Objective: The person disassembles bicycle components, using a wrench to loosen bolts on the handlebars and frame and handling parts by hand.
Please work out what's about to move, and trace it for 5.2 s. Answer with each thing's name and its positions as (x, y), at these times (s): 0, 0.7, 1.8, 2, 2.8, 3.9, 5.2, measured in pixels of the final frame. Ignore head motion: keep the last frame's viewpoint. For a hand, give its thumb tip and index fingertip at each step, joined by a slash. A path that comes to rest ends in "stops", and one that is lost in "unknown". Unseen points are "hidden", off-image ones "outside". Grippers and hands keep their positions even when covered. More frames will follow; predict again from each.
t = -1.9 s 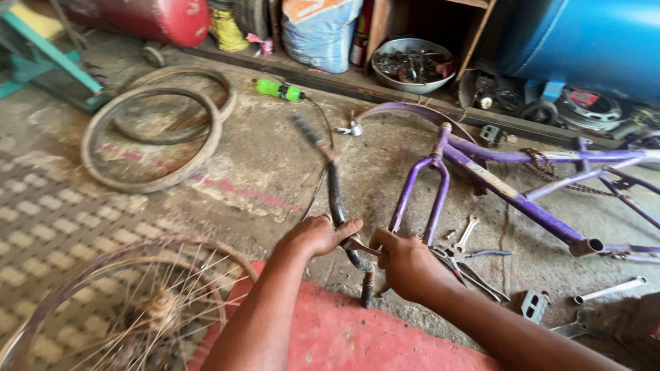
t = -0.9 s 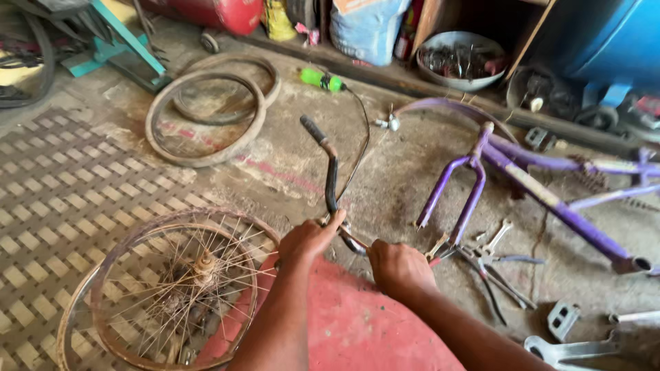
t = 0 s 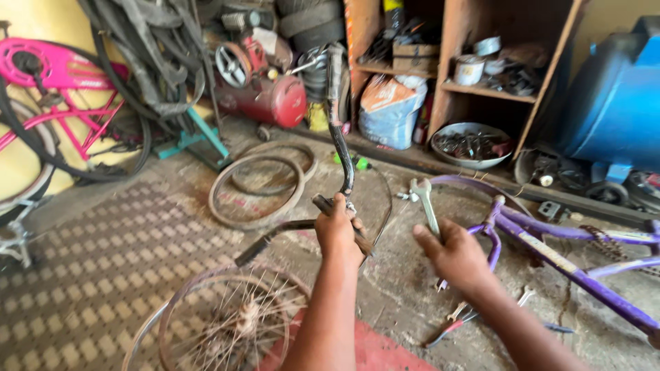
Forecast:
black bicycle handlebar with stem: (338, 206) (380, 148) (361, 169) (356, 159) (403, 163) (388, 165) (398, 173)
silver combination wrench: (431, 216) (444, 269) (487, 214) (471, 233) (468, 190) (470, 177) (470, 182)
left hand: (338, 193)/(346, 207) (383, 149)/(389, 177) (398, 171)/(391, 185) (403, 173)/(399, 185) (451, 192)/(432, 185) (438, 188)/(426, 192) (438, 200)/(422, 196)
right hand: (416, 231)/(425, 246) (423, 230)/(417, 237) (472, 213)/(481, 227) (463, 238)/(467, 222) (478, 207)/(468, 174) (482, 193)/(465, 159) (475, 195)/(464, 166)

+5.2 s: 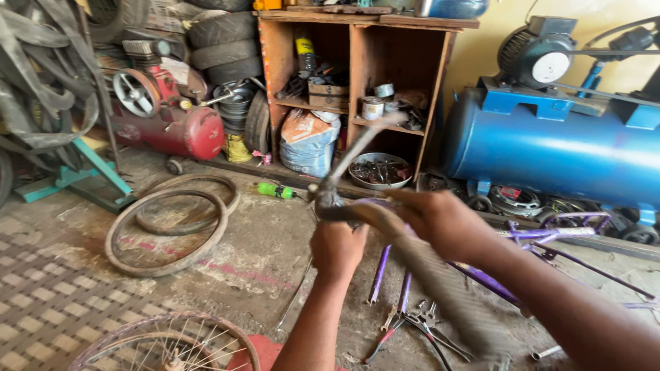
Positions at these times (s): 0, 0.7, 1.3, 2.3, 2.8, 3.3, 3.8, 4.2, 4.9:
black bicycle handlebar with stem: (328, 201) (334, 210) (370, 208) (335, 224) (338, 218) (342, 213) (325, 215) (336, 213) (338, 214)
silver combination wrench: (390, 204) (372, 215) hidden (378, 225) (386, 225) (409, 216) (433, 205) (422, 212) (404, 229)
left hand: (364, 222)/(350, 219) (366, 222)/(353, 224) (409, 267)/(396, 259) (371, 234)/(360, 237) (387, 227)/(381, 215) (407, 235)/(397, 231) (376, 230)/(368, 244) (380, 228)/(371, 240) (347, 211)/(351, 234)
right hand: (395, 214)/(384, 191) (382, 232)/(374, 205) (396, 239)/(374, 216) (382, 238)/(378, 217) (391, 238)/(377, 208) (410, 222)/(385, 203) (453, 202)/(455, 199) (438, 213)/(438, 207) (409, 234)/(405, 228)

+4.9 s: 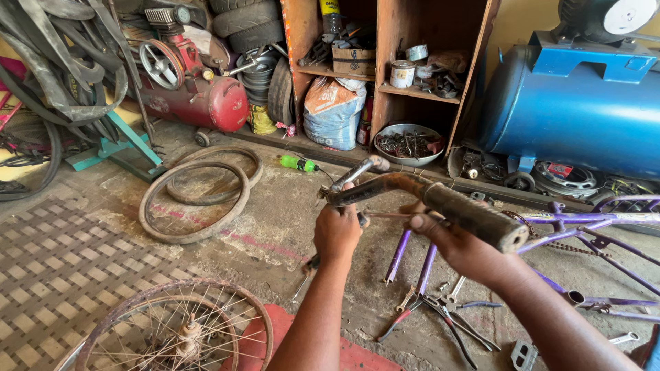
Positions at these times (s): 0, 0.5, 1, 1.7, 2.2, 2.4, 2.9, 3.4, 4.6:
black bicycle handlebar with stem: (340, 194) (340, 189) (317, 177) (314, 193) (314, 193) (312, 195) (322, 199) (320, 200) (369, 195)
silver combination wrench: (402, 215) (399, 226) (409, 210) (383, 228) (381, 233) (377, 232) (385, 232) (394, 230) (444, 210)
left hand: (350, 190)/(355, 215) (357, 181)/(352, 202) (322, 162)/(333, 190) (334, 175)/(331, 186) (331, 174)/(341, 190) (325, 178)/(336, 190) (340, 181)/(349, 190) (336, 182)/(353, 193) (390, 195)/(393, 207)
right hand: (406, 221)/(405, 213) (409, 239)/(406, 223) (427, 224)/(435, 230) (398, 248)/(389, 224) (382, 261)/(378, 220) (388, 265)/(381, 227) (382, 265)/(377, 212) (406, 257)/(386, 210) (432, 209)/(422, 197)

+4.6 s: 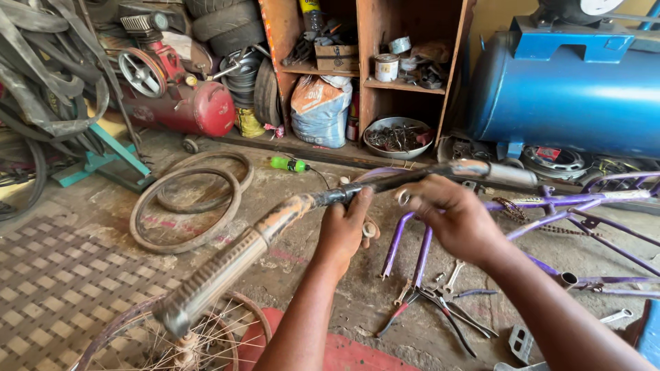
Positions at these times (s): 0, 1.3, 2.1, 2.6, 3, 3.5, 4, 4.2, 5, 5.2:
black bicycle handlebar with stem: (349, 193) (371, 198) (356, 201) (379, 212) (346, 200) (371, 204) (370, 203) (368, 200) (370, 203) (381, 204)
silver combination wrench: (421, 204) (405, 246) (414, 258) (399, 260) (420, 244) (418, 254) (405, 221) (408, 228) (419, 254) hidden
left hand: (369, 192)/(374, 203) (387, 197)/(391, 222) (377, 193)/(381, 205) (393, 210)/(390, 235) (371, 193)/(380, 207) (391, 201)/(384, 214) (386, 196)/(385, 216) (383, 196)/(382, 230) (389, 201)/(387, 214) (402, 205)/(388, 207)
right hand: (408, 204)/(398, 192) (390, 249)/(383, 237) (396, 216)/(397, 210) (386, 266)/(376, 246) (395, 222)/(402, 218) (395, 216)/(399, 217) (398, 223)/(401, 218) (384, 248)/(378, 230) (396, 211)/(401, 219) (398, 214)/(405, 213)

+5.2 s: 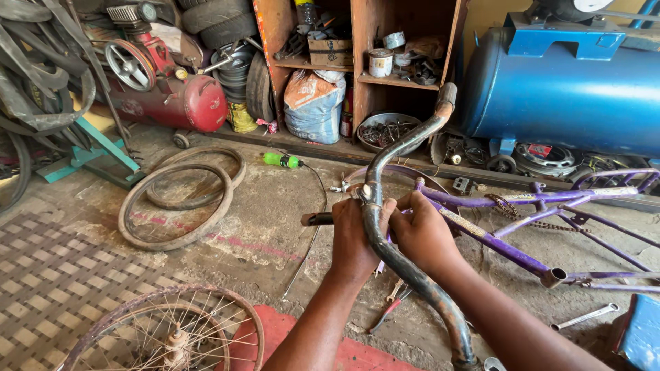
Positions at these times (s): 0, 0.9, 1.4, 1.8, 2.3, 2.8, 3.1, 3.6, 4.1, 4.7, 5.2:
black bicycle handlebar with stem: (372, 201) (358, 196) (381, 198) (366, 185) (357, 191) (382, 196) (367, 181) (345, 189) (380, 198) (369, 186) (347, 190)
silver combination wrench: hidden hidden hidden hidden (422, 263) (416, 257) (412, 254) (405, 248) (416, 264) (419, 260) (421, 258)
left hand: (393, 202)/(380, 205) (374, 195)/(365, 203) (395, 205)/(385, 205) (380, 192)/(369, 203) (375, 193)/(366, 201) (399, 202)/(386, 199) (385, 179)/(376, 194) (365, 186)/(360, 193) (395, 206)/(394, 199) (386, 188)/(376, 201) (364, 192)/(357, 201)
right hand: (390, 211)/(397, 210) (383, 211)/(390, 213) (396, 214)/(399, 215) (388, 229)/(390, 222) (394, 206)/(398, 213) (395, 204)/(401, 206) (396, 226)/(396, 210) (383, 204)/(388, 214) (394, 209)/(390, 217) (384, 224)/(396, 221) (391, 203)/(391, 214)

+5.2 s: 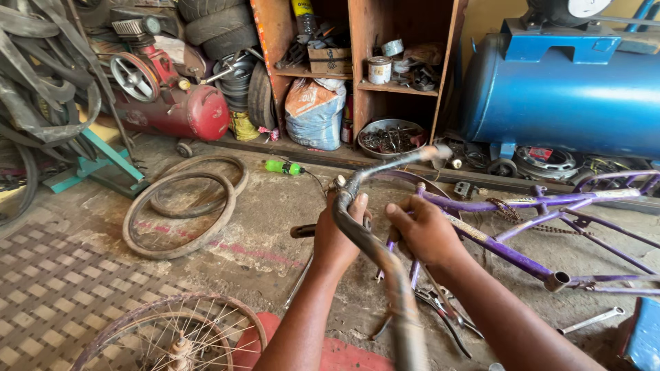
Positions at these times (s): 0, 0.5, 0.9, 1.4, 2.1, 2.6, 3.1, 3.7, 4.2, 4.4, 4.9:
black bicycle handlebar with stem: (345, 196) (373, 202) (356, 201) (355, 199) (345, 195) (348, 196) (335, 183) (324, 186) (339, 192) (338, 192) (355, 200)
silver combination wrench: (421, 263) (408, 251) (397, 243) (386, 230) (388, 241) (386, 233) (384, 226) (394, 233) (386, 233) (384, 233) (386, 243)
left hand: (362, 197)/(356, 206) (390, 208)/(383, 214) (371, 201)/(366, 210) (358, 197)/(359, 226) (362, 196)/(354, 201) (363, 200)/(363, 197) (349, 185)/(355, 210) (341, 184)/(349, 193) (356, 189)/(357, 192) (357, 191)/(355, 193) (365, 199)/(372, 224)
right hand: (389, 208)/(390, 220) (388, 211)/(395, 220) (378, 229)/(379, 212) (387, 233)/(374, 218) (378, 242)/(379, 206) (386, 243)/(386, 205) (393, 230)/(375, 213) (383, 230)/(385, 185) (375, 232)/(374, 202) (375, 235)/(379, 207) (391, 236)/(373, 229)

